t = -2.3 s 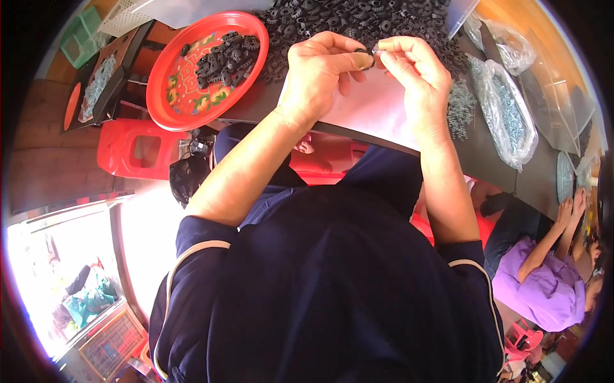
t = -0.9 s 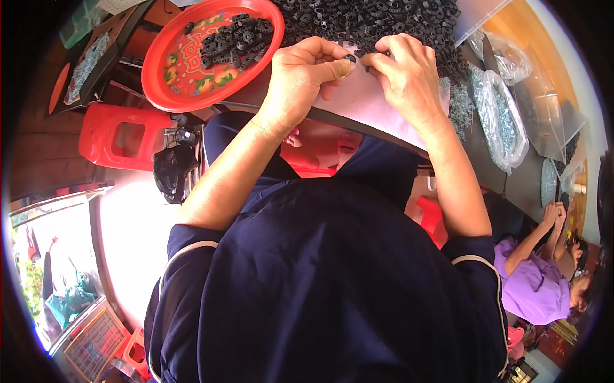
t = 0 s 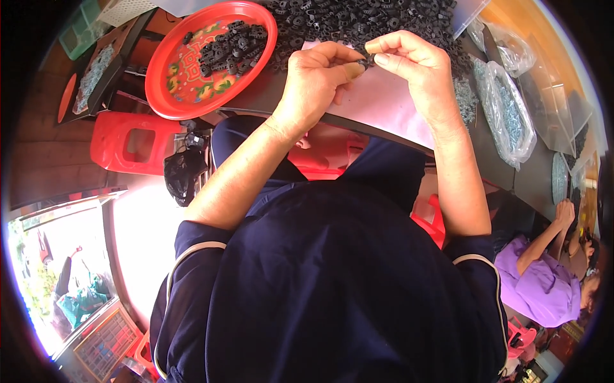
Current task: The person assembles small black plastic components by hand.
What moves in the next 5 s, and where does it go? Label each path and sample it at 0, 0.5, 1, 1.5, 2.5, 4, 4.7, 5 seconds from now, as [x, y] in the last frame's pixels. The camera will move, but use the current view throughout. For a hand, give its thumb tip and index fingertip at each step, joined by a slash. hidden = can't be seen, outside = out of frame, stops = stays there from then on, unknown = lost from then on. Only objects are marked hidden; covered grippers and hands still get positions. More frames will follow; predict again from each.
left hand: [359, 66]/[360, 62] [354, 69]/[355, 66] [358, 75]/[357, 70] [355, 76]/[355, 73] [264, 49]/[268, 37] [364, 62]/[342, 49] [368, 56]/[360, 44] [366, 55]/[360, 46]
right hand: [378, 56]/[371, 49] [367, 61]/[364, 54] [375, 66]/[366, 58] [374, 76]/[362, 61] [450, 93]/[451, 83] [405, 87]/[405, 80] stops

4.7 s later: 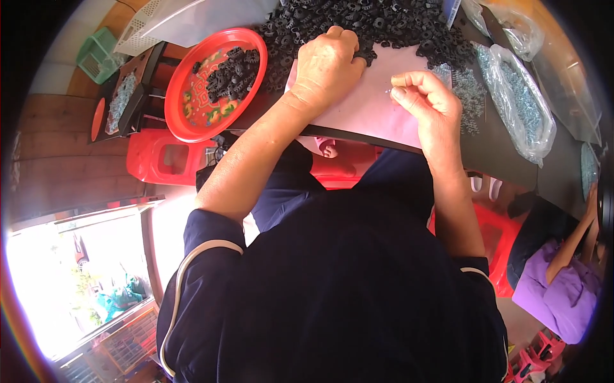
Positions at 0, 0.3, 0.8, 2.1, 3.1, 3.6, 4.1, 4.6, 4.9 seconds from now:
small black plastic component: hidden hidden hidden [370, 92] [356, 87] [362, 98] [349, 88] stops
tiny metal spring: [389, 91] [388, 90] [391, 89] [380, 88] [377, 79] hidden hidden hidden hidden
left hand: [362, 61]/[351, 50] [359, 61]/[351, 53] [369, 65]/[358, 54] [373, 102]/[367, 90] [364, 101]/[358, 89] [368, 108]/[365, 97] [352, 95]/[349, 93] [348, 90]/[352, 87] [345, 88]/[350, 84]
right hand: [394, 91]/[395, 85] [394, 90]/[396, 83] [396, 89]/[397, 82] [385, 88]/[387, 82] [384, 84]/[386, 80] [379, 96]/[380, 91] [392, 57]/[391, 53] [387, 57]/[391, 53] [360, 72]/[354, 68]

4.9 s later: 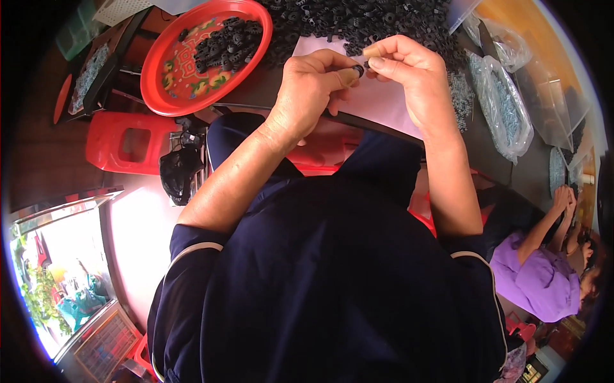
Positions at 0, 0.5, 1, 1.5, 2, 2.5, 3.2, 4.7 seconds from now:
left hand: [353, 73]/[356, 70] [354, 73]/[354, 72] [357, 78]/[359, 76] [360, 81]/[356, 80] [362, 89]/[370, 86] [360, 94]/[361, 90] [402, 74]/[397, 62] [418, 51]/[411, 40]
right hand: [374, 60]/[367, 55] [374, 65]/[363, 52] [380, 66]/[365, 50] [378, 75]/[358, 64] [394, 84]/[397, 58] [409, 79]/[416, 59] [442, 94]/[449, 81] [450, 81]/[451, 73]

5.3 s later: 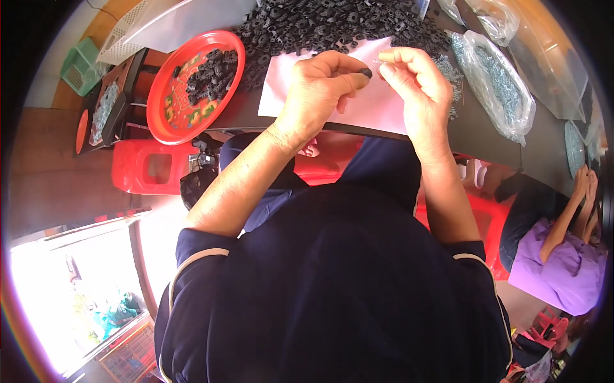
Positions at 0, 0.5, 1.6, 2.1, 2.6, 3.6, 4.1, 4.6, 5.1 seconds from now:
small black plastic component: [366, 73] [348, 80] [331, 71] [332, 72] [331, 70] [333, 73] hidden hidden hidden
left hand: [364, 79]/[362, 72] [348, 83]/[344, 77] [334, 77]/[330, 73] [335, 79]/[333, 72] [330, 78]/[330, 72] [330, 81]/[330, 78] [331, 83]/[328, 81] [345, 99]/[350, 90] [341, 78]/[344, 77]
right hand: [383, 66]/[385, 60] [361, 79]/[361, 71] [367, 38]/[366, 37] [362, 44]/[361, 41] [339, 64]/[333, 52] [340, 72]/[321, 67] [350, 84]/[337, 68] [367, 77]/[369, 54] [362, 72]/[361, 48]

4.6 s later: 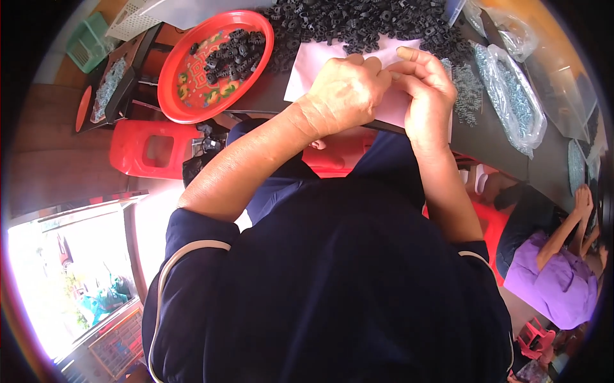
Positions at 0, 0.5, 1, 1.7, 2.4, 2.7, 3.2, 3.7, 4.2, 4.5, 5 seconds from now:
left hand: [370, 94]/[376, 86] [368, 73]/[371, 73] [362, 67]/[361, 66] [363, 63]/[368, 65] [359, 70]/[364, 71] [356, 74]/[356, 69] [369, 87]/[370, 83] [239, 47]/[242, 39] [363, 56]/[363, 48] [451, 86]/[470, 71] [445, 94]/[477, 78]
right hand: [396, 75]/[400, 53] [391, 70]/[392, 46] [390, 67]/[391, 48] [383, 61]/[381, 46] [376, 66]/[369, 46] [395, 75]/[395, 67] [398, 86]/[399, 72] [404, 113]/[405, 108] [475, 125]/[486, 118] [459, 126]/[477, 112] [460, 107]/[475, 101]

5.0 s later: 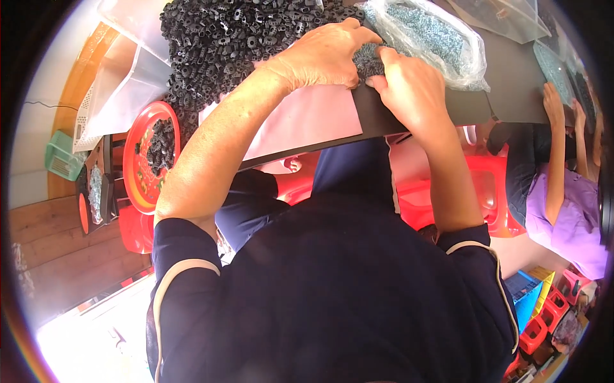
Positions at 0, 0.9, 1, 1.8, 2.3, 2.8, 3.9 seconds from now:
bunch of small metal springs: [368, 62] [373, 51] [374, 50] [311, 62] [303, 68] [305, 66] [294, 73]
left hand: [350, 77]/[378, 40] [362, 69]/[380, 33] [363, 68]/[380, 33] [281, 77]/[299, 34] [283, 88]/[288, 64] [304, 123]/[308, 115] [274, 144]/[268, 135]
right hand: [375, 80]/[388, 65] [384, 62]/[384, 48] [384, 59]/[379, 43] [326, 47]/[309, 30] [329, 62]/[317, 54] [338, 71]/[319, 64] [329, 87]/[321, 82]

